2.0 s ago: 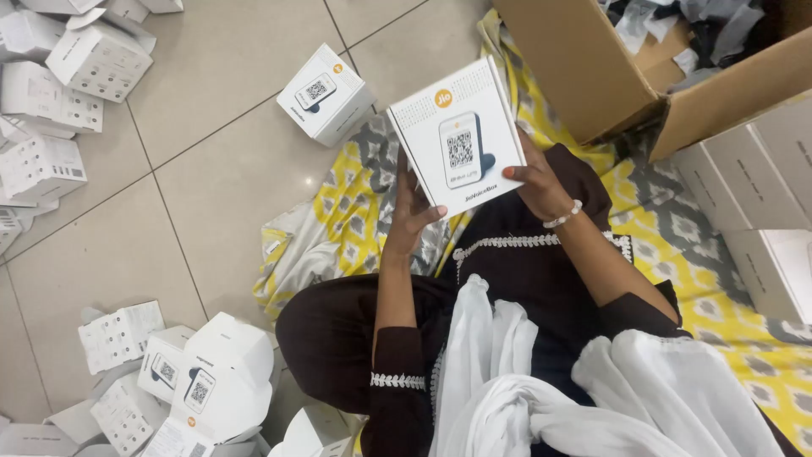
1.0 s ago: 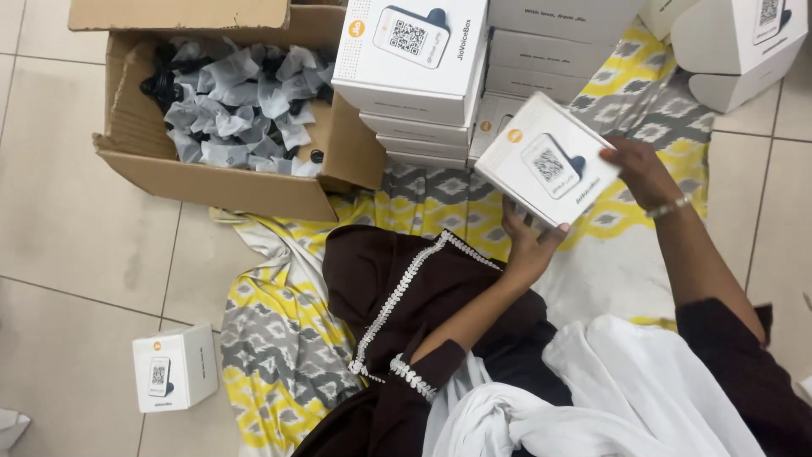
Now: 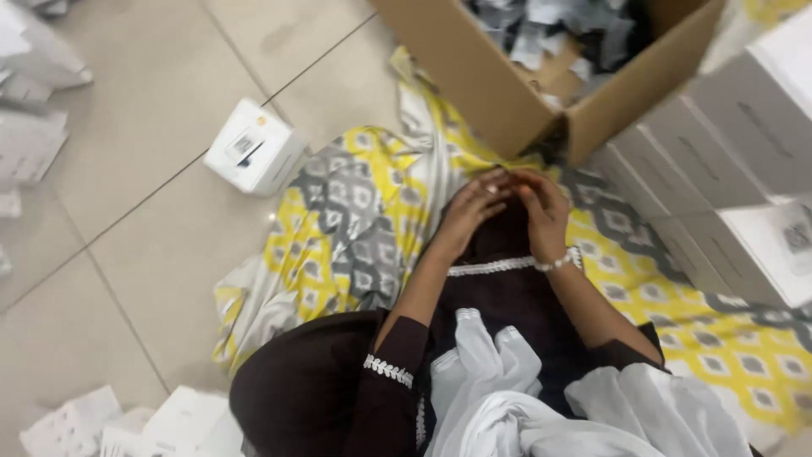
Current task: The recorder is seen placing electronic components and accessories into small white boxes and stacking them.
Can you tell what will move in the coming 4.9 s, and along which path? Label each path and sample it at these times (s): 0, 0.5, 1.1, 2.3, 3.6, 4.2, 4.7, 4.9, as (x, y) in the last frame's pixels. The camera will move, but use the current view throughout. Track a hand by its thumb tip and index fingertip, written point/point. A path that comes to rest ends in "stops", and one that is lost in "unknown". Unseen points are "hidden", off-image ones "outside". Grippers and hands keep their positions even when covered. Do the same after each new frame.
white Jio product box: (255, 149) (279, 164) (347, 182) (356, 199) (357, 197) (367, 186) (363, 198) (360, 196)
white cardboard insert: hidden hidden hidden hidden (355, 194) (375, 185) (319, 163) (289, 220)
left hand: (494, 188)/(502, 171) (265, 198)/(256, 196) (308, 207)/(315, 196) (334, 228)/(331, 223) (339, 193)/(326, 181) (377, 215)/(360, 168) (336, 190)/(278, 154) (308, 237)/(256, 221)
right hand: (522, 186)/(518, 176) (314, 155)/(315, 141) (335, 131)/(335, 130) (362, 196)/(367, 172) (377, 203)/(381, 166) (387, 215)/(384, 165) (383, 216)/(383, 169) (381, 217)/(380, 172)

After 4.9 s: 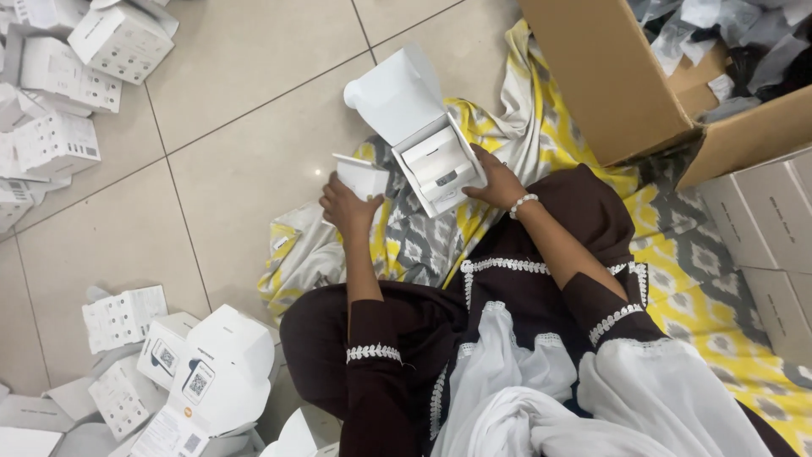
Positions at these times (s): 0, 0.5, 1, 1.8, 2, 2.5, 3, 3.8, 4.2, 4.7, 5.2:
white Jio product box: (438, 165) (442, 172) (443, 150) (425, 149) (425, 149) (425, 149) (425, 149) (425, 149) (437, 166) (402, 173) (402, 173)
white cardboard insert: (362, 178) (363, 208) stops
coiled black cable: hidden hidden hidden hidden hidden hidden hidden (451, 174) (436, 164) (402, 169) (402, 169)
left hand: (382, 199)/(333, 174) (440, 203)/(413, 169) (465, 185)/(441, 156) (652, 102)/(626, 103) (659, 96)/(634, 101) (654, 75)/(652, 78) (649, 35)/(652, 24) (433, 180)/(429, 176) (413, 166)/(414, 168) (504, 112)/(502, 94) (611, 85)/(606, 67)
right hand: (464, 192)/(472, 143) (471, 192)/(479, 158) (472, 174)/(487, 147) (664, 91)/(672, 90) (660, 87)/(672, 79) (677, 31)/(675, 25) (664, 43)/(665, 34) (483, 162)/(481, 152) (455, 150)/(454, 152) (524, 62)/(519, 56) (629, 54)/(608, 36)

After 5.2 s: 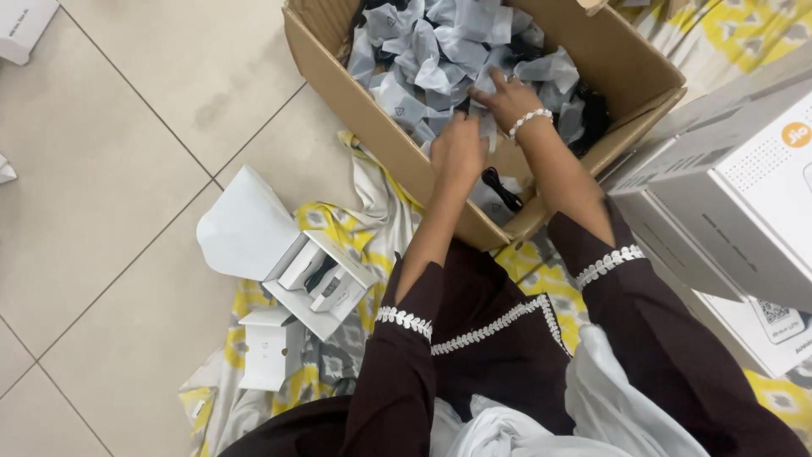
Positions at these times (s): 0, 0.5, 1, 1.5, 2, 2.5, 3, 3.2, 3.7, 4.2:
white Jio product box: (320, 282) (320, 282) (320, 282) (320, 282) (320, 282) (325, 255) (332, 252) (332, 253) (328, 252) (321, 252)
power adapter in translucent wrap: hidden (459, 92) (385, 232) (336, 278) (326, 280) (337, 265) (332, 252) (331, 251) (327, 251) (323, 245)
left hand: (484, 140)/(474, 126) (447, 130)/(428, 77) (396, 243)/(382, 223) (342, 297)/(318, 263) (319, 284)/(309, 269) (317, 268)/(320, 268) (318, 270)/(321, 271) (319, 272)/(321, 274) (318, 269)/(320, 269) (317, 275)/(285, 261)
right hand: (493, 104)/(470, 92) (496, 71)/(493, 69) (373, 217)/(358, 151) (343, 270)/(329, 254) (342, 292)/(315, 269) (347, 276)/(329, 255) (353, 247)/(336, 236) (347, 244)/(340, 236) (342, 245)/(330, 238) (335, 243)/(322, 232)

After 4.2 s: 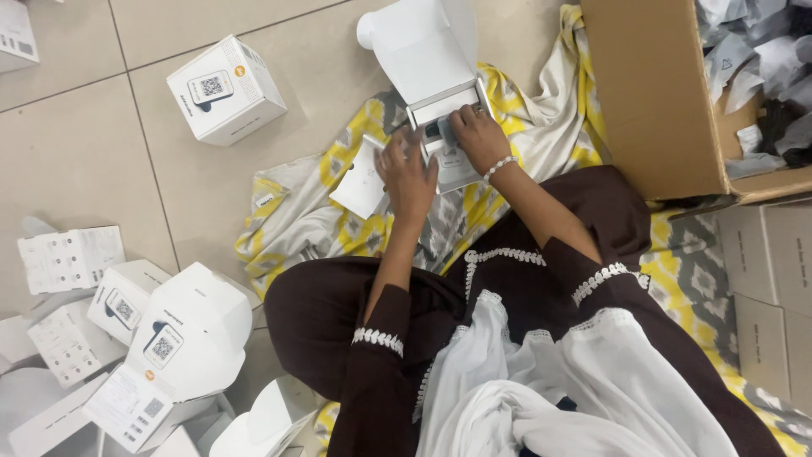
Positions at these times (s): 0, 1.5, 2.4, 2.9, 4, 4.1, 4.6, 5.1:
white Jio product box: (449, 137) (463, 150) (463, 153) (463, 155) (450, 156) (457, 167) (460, 159) (452, 146)
white cardboard insert: (362, 179) (465, 134) (462, 142) (463, 141) (450, 143) (460, 148) (460, 148) hidden
left hand: (437, 159)/(420, 127) (428, 172)/(408, 99) (430, 181)/(419, 115) (428, 181)/(419, 115) (438, 164)/(402, 123) (431, 123)/(405, 114) (415, 110)/(406, 106) (426, 151)/(415, 131)
right hand: (461, 137)/(456, 119) (511, 152)/(506, 77) (502, 161)/(490, 97) (502, 162)/(491, 98) (451, 145)/(475, 92) (454, 105)/(480, 82) (491, 88)/(493, 83) (483, 137)/(489, 117)

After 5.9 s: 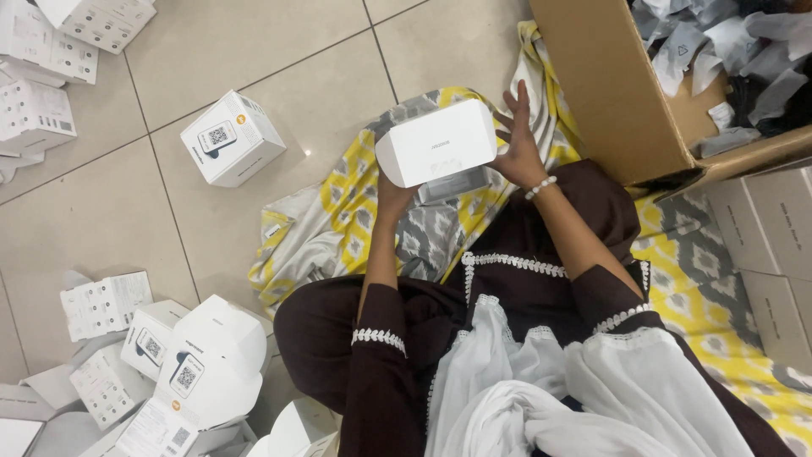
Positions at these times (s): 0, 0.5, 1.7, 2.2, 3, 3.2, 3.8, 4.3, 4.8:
white Jio product box: (440, 152) (444, 145) (443, 148) (436, 141) (435, 134) (435, 148) (444, 130) (445, 112) (455, 132)
left hand: (427, 176)/(379, 137) (423, 162)/(389, 127) (446, 228)/(426, 173) (396, 130)/(396, 147) (401, 148)/(391, 117) (434, 182)/(388, 126) (428, 164)/(414, 136) (406, 172)/(393, 159) (430, 207)/(416, 154)
right hand: (469, 160)/(520, 85) (484, 153)/(484, 99) (488, 217)/(464, 165) (468, 117)/(465, 103) (461, 139)/(460, 105) (462, 166)/(464, 128) (476, 134)/(501, 116) (477, 155)/(505, 117) (501, 171)/(504, 101)

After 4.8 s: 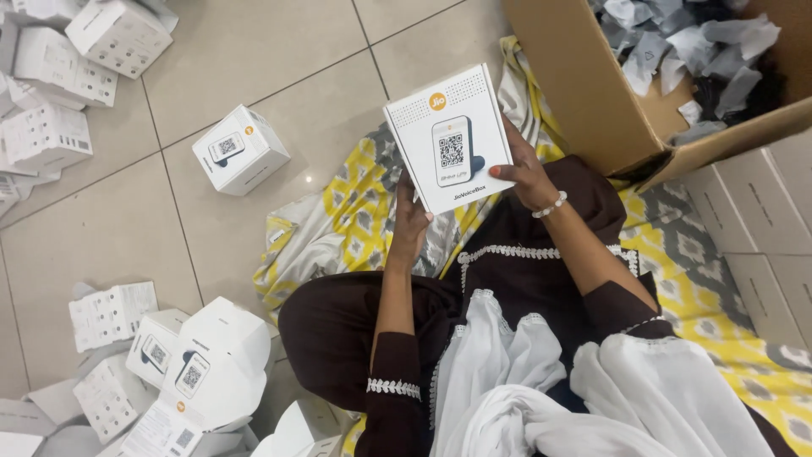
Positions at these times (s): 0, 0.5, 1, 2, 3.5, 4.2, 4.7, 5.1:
white Jio product box: (450, 142) (721, 298) outside outside hidden hidden hidden hidden
white Jio product box: (240, 150) (240, 150) (240, 150) (240, 150) (354, 127) (396, 172) (418, 176) (421, 163)
left hand: (431, 213)/(415, 166) (669, 322)/(643, 222) outside/(811, 269) outside/(811, 245) (326, 152)/(309, 141) (390, 198)/(379, 192) (405, 193)/(387, 188) (396, 197)/(396, 190)
right hand: (496, 174)/(493, 110) outside/(786, 270) outside outside (378, 139)/(378, 121) (444, 182)/(455, 160) (449, 200)/(454, 201) (437, 175)/(433, 162)

